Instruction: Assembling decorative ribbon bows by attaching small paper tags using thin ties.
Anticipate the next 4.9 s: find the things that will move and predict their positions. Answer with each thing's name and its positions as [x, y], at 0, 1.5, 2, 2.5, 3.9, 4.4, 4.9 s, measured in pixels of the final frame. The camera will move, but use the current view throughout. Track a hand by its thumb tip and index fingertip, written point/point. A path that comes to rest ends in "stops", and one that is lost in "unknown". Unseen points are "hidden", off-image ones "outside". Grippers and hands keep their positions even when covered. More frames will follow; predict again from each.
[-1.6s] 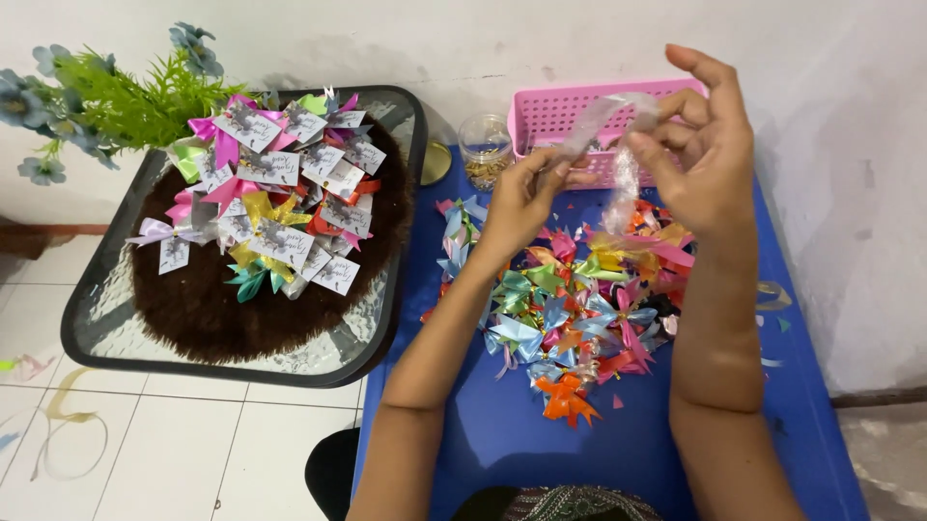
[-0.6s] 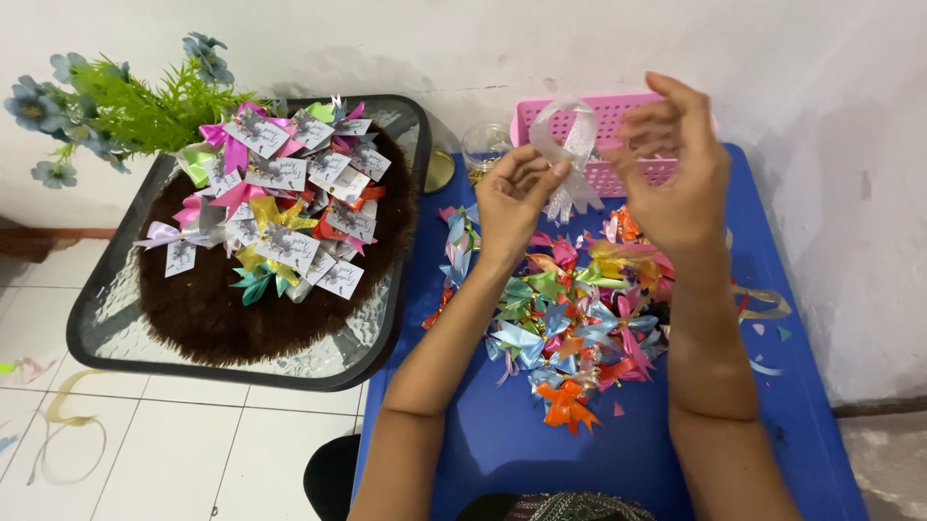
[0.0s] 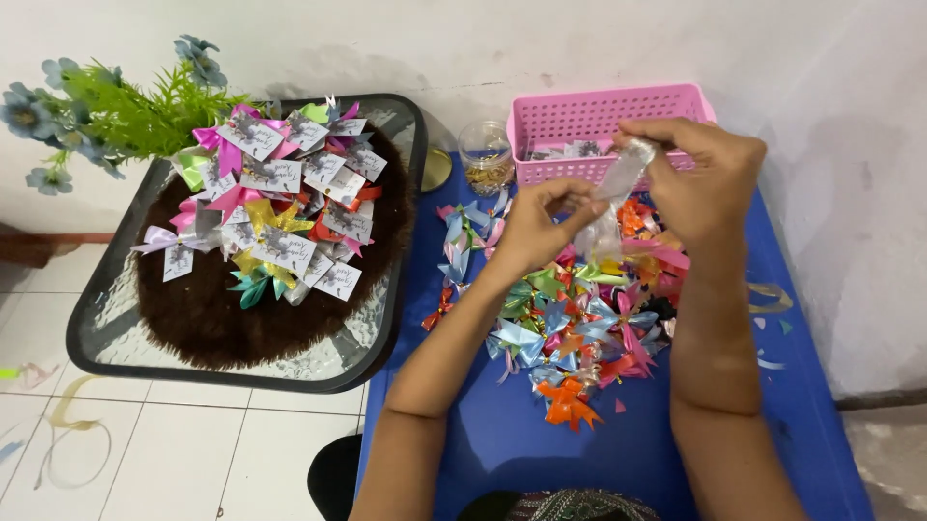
white sheer ribbon: [617, 185] [590, 121] [556, 141] [562, 140] [583, 165] [565, 161] [576, 164]
left hand: [600, 208]/[601, 201] [572, 173]/[557, 167] [574, 178]/[525, 128] [570, 172]/[527, 121] [581, 177]/[573, 166] [566, 163]/[560, 157] [578, 170]/[568, 163]
right hand: [631, 139]/[625, 115] [604, 172]/[617, 112] [575, 155]/[585, 140] [578, 163]/[595, 133] [594, 175]/[607, 129] [584, 179]/[615, 95] [588, 165]/[613, 93]

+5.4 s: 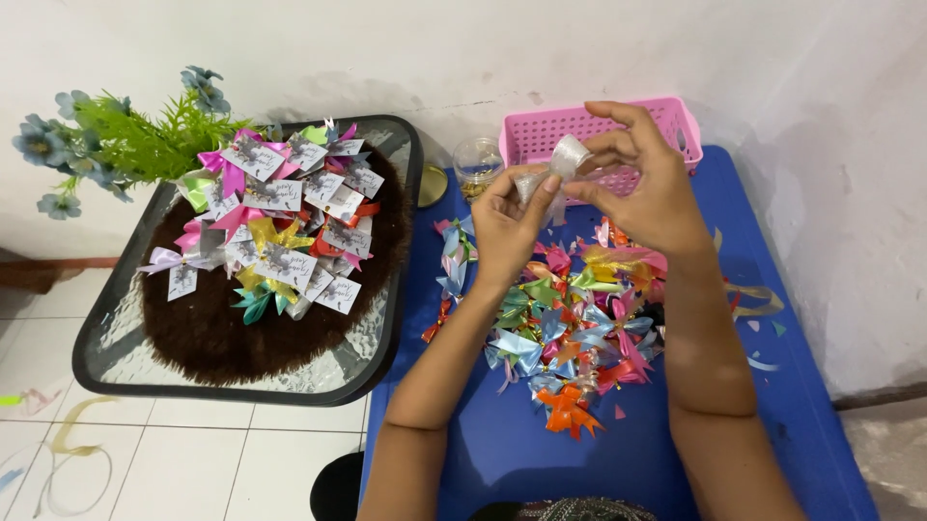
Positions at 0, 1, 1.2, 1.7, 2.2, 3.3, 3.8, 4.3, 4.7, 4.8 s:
white sheer ribbon: [555, 171] [555, 174] [562, 175] [562, 176] [568, 176] [489, 151] [489, 148] [493, 150] [505, 154] [512, 157]
gold twist tie: hidden hidden hidden hidden hidden hidden hidden hidden [553, 87] [572, 100]
left hand: [561, 177]/[552, 171] [558, 180]/[550, 169] [569, 185]/[560, 173] [561, 176]/[562, 172] [574, 188]/[570, 184] [488, 155]/[487, 165] [490, 152]/[489, 160] [491, 156]/[490, 160] [495, 162]/[497, 165] [500, 166]/[501, 164]
right hand: [567, 185]/[592, 106] [564, 195]/[576, 139] [566, 175]/[578, 169] [565, 173]/[575, 167] [566, 164]/[578, 165] [541, 147]/[538, 139] [457, 152]/[462, 125] [476, 153]/[483, 152] [554, 114]/[557, 90] [572, 123]/[576, 107]

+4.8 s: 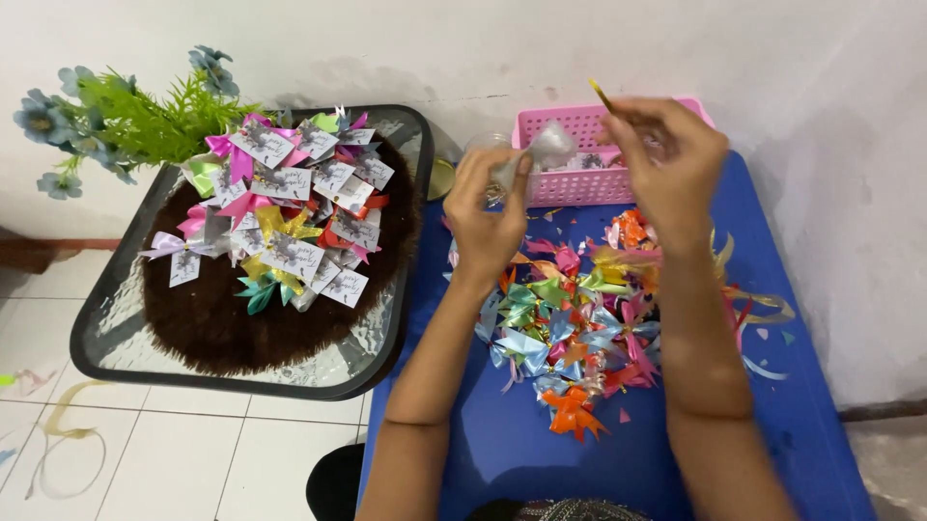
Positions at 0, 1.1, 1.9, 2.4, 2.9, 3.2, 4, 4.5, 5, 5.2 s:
white sheer ribbon: [539, 153] [538, 169] [568, 169] [554, 167] [558, 164] [553, 161] [557, 163] [538, 160] stops
gold twist tie: [603, 97] [535, 169] [567, 168] [554, 170] [572, 169] [570, 172] [571, 176] [560, 178] [556, 184] [553, 182]
left hand: [526, 162]/[526, 160] [530, 174]/[532, 168] [569, 178]/[563, 173] [551, 171]/[547, 171] [558, 173]/[552, 168] [553, 170]/[548, 168] [556, 173]/[551, 166] [533, 165]/[534, 166] [528, 159]/[533, 159] [526, 161]/[530, 162]
right hand: [600, 121]/[606, 104] [542, 183]/[578, 156] [574, 182]/[596, 135] [564, 181]/[597, 128] [580, 178]/[603, 135] [574, 181]/[580, 157] [575, 193]/[581, 174] [570, 186]/[565, 188] [556, 189]/[551, 190] [551, 199]/[552, 192]

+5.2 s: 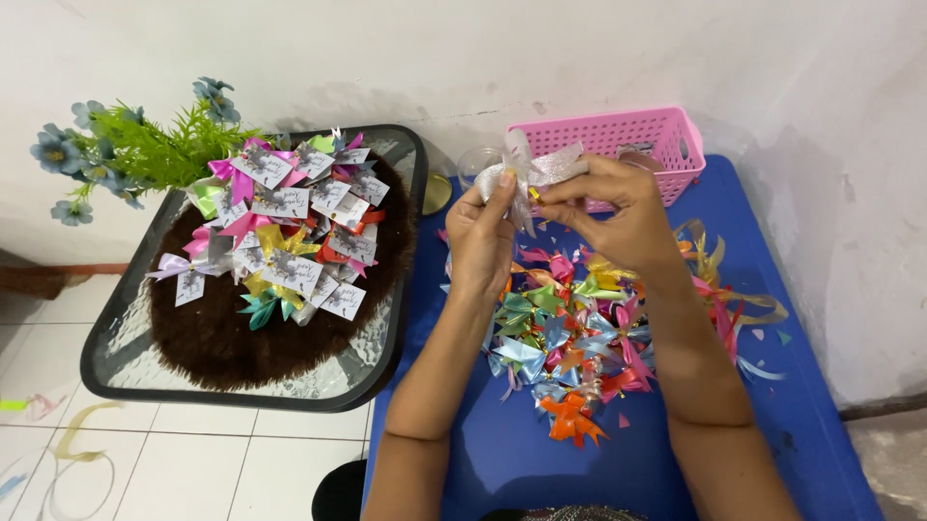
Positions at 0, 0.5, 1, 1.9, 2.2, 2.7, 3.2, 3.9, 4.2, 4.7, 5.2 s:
white sheer ribbon: [524, 171] [555, 179] [573, 217] [565, 213] [570, 205] [567, 204] [565, 200] [571, 201] [596, 240] [597, 242] [584, 231]
gold twist tie: [535, 192] [572, 187] [585, 184] [574, 183] [565, 182] [565, 177] [561, 176] [565, 179] [597, 211] [583, 203] [575, 218]
left hand: [510, 173]/[514, 174] [541, 183]/[541, 183] [584, 218]/[580, 214] [577, 211]/[574, 202] [570, 207]/[571, 202] [570, 207]/[567, 208] [566, 204]/[566, 198] [567, 204]/[569, 202] [588, 232]/[589, 228] [587, 236]/[589, 228] [568, 224]/[570, 217]
right hand: [533, 208]/[534, 202] [564, 196]/[571, 189] [576, 175]/[591, 178] [576, 184]/[583, 169] [579, 214]/[578, 179] [571, 212]/[580, 185] [576, 214]/[583, 179] [592, 196]/[588, 156] [614, 188]/[597, 197] [608, 188]/[582, 210] [570, 228]/[571, 212]

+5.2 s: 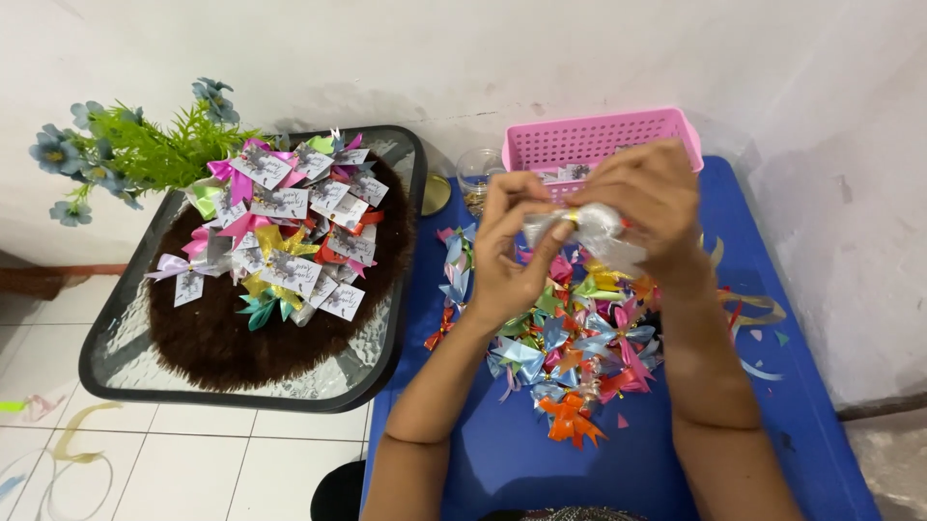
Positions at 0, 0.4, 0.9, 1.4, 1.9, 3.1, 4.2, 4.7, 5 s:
white sheer ribbon: [582, 229] [531, 195] [557, 206] [569, 195] [545, 186] [550, 203] [532, 193] [566, 212] [571, 218]
gold twist tie: [574, 216] [523, 187] [544, 217] [563, 214] [542, 197] [550, 206] [531, 193] [568, 212] [577, 207]
left hand: [567, 222]/[568, 215] [522, 192]/[523, 185] [536, 199]/[549, 200] [546, 205]/[558, 200] [533, 193]/[536, 187] [552, 208]/[549, 199] [534, 208]/[529, 202] [573, 219]/[570, 211] [583, 228]/[578, 218]
right hand: [568, 226]/[570, 210] [523, 210]/[536, 198] [594, 186]/[586, 149] [578, 193]/[605, 168] [544, 222]/[558, 218] [581, 194]/[557, 203] [565, 213]/[549, 222] [565, 211]/[575, 214] [576, 209]/[581, 205]

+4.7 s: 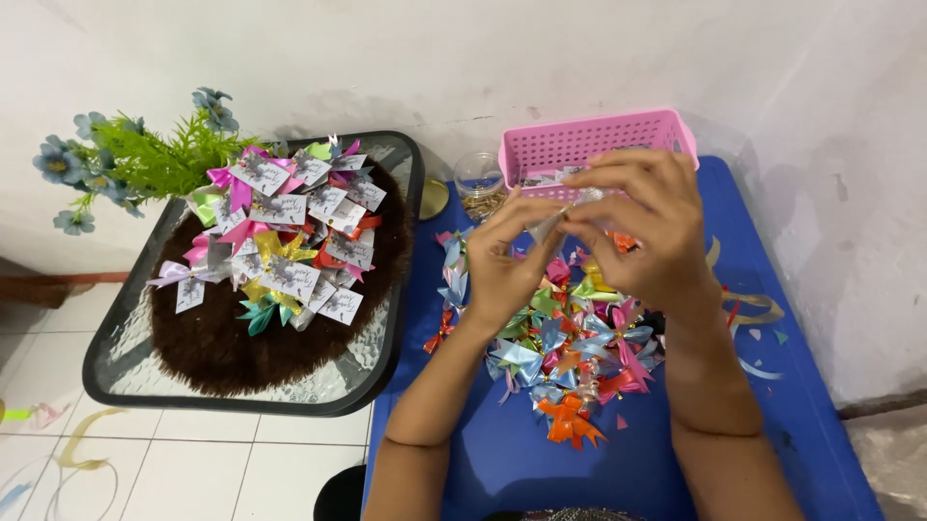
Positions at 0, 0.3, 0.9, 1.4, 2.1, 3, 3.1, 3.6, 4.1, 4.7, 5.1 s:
white sheer ribbon: [562, 216] [567, 222] [566, 213] [550, 210] [563, 212] [548, 221] [549, 225] [546, 222] [543, 221] [565, 224] [571, 207]
gold twist tie: [563, 216] [572, 210] [562, 211] [547, 200] [564, 201] [570, 198] [569, 200] [576, 212] [558, 205] [573, 202] [561, 208]
left hand: [569, 222]/[566, 214] [579, 231]/[574, 221] [568, 223]/[561, 214] [557, 220]/[548, 210] [572, 218]/[562, 210] [574, 215]/[568, 204] [573, 217]/[566, 207] [571, 221]/[570, 213] [567, 217]/[563, 208] [587, 229]/[583, 218] [565, 219]/[562, 211]
right hand: [560, 215]/[570, 217] [571, 213]/[577, 208] [569, 213]/[586, 160] [572, 221]/[590, 167] [572, 202]/[573, 171] [567, 189]/[571, 201] [568, 187]/[570, 202] [572, 189]/[572, 207] [554, 198]/[559, 214] [567, 199]/[580, 204] [592, 205]/[594, 168]

